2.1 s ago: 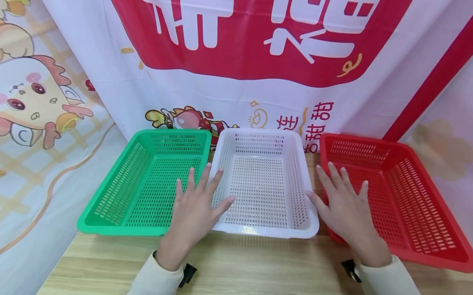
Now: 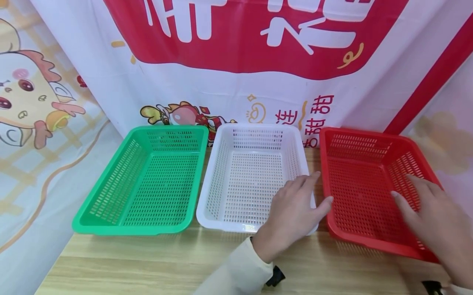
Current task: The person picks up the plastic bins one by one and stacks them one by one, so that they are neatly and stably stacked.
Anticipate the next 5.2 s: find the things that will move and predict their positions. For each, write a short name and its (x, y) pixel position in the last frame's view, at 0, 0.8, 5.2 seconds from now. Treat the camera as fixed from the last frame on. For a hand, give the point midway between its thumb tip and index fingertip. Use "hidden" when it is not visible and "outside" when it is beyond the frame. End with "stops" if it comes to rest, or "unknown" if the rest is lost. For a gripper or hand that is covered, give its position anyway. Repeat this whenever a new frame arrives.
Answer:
red plastic basket: (377, 190) (377, 190) (360, 170)
left hand: (321, 183) (337, 176) (311, 171)
right hand: (398, 184) (424, 181) unknown

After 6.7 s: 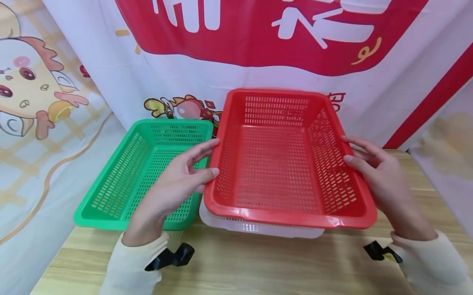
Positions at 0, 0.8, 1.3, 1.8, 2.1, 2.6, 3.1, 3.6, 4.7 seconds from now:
red plastic basket: (281, 161) (267, 166) (264, 167) (261, 170) (261, 170) (261, 172) stops
left hand: (217, 156) (208, 160) (208, 163) (208, 165) (207, 166) (209, 169) (209, 170) (210, 173) (209, 175)
right hand: (340, 147) (319, 155) (313, 157) (308, 159) (306, 160) (306, 162) (307, 164) stops

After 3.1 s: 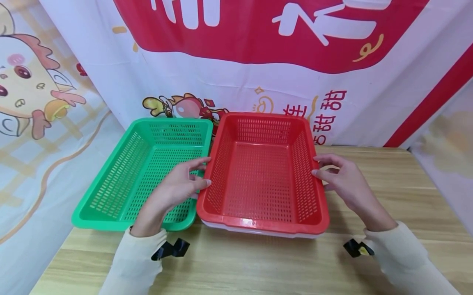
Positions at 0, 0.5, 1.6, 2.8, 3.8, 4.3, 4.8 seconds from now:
red plastic basket: (262, 174) (262, 175) (262, 175) (284, 174) (289, 174) stops
white plastic basket: (260, 234) (260, 234) (260, 233) (285, 233) (291, 232) stops
left hand: (209, 170) (210, 172) (209, 175) (231, 176) (237, 173) stops
right hand: (308, 163) (308, 164) (307, 166) (327, 161) (333, 160) stops

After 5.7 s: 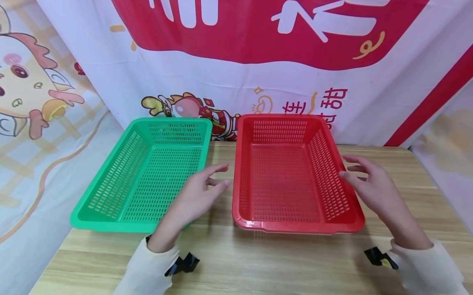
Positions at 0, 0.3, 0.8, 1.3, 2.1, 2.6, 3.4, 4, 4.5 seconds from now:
left hand: (227, 172) (222, 171) (205, 170) (185, 169) (136, 169) (112, 164) (100, 166) (101, 171) (101, 172)
right hand: (336, 163) (332, 160) (311, 157) (270, 162) (207, 168) (191, 164) (193, 168) stops

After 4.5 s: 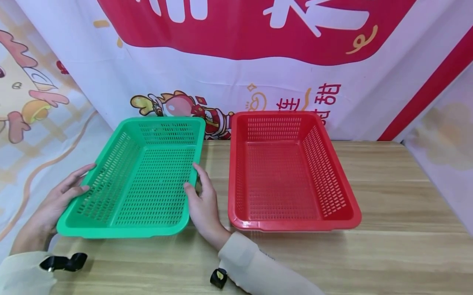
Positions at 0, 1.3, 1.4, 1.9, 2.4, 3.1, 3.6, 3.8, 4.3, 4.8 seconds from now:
green plastic basket: (141, 176) (140, 177) (139, 177) (135, 175) (133, 170) (160, 161) (204, 159) (224, 159) (266, 159) (288, 156)
left hand: (89, 175) (85, 174) (85, 174) (77, 171) (70, 163) (84, 148) (124, 147) (143, 146) (191, 146) (218, 146)
right hand: (187, 170) (185, 170) (185, 169) (185, 166) (190, 158) (226, 142) (271, 138) (293, 135) (334, 140) (351, 141)

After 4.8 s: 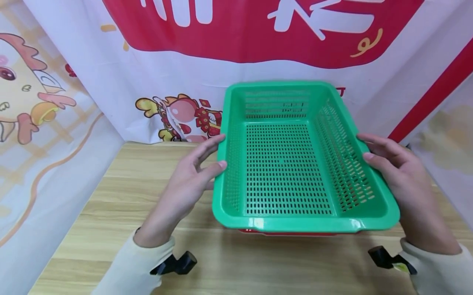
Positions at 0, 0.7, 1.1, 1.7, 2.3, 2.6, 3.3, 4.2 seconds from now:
green plastic basket: (292, 159) (295, 164) (295, 166) (293, 168) stops
left hand: (221, 148) (233, 154) (234, 157) (234, 159) stops
right hand: (356, 144) (351, 153) (347, 154) (343, 156) stops

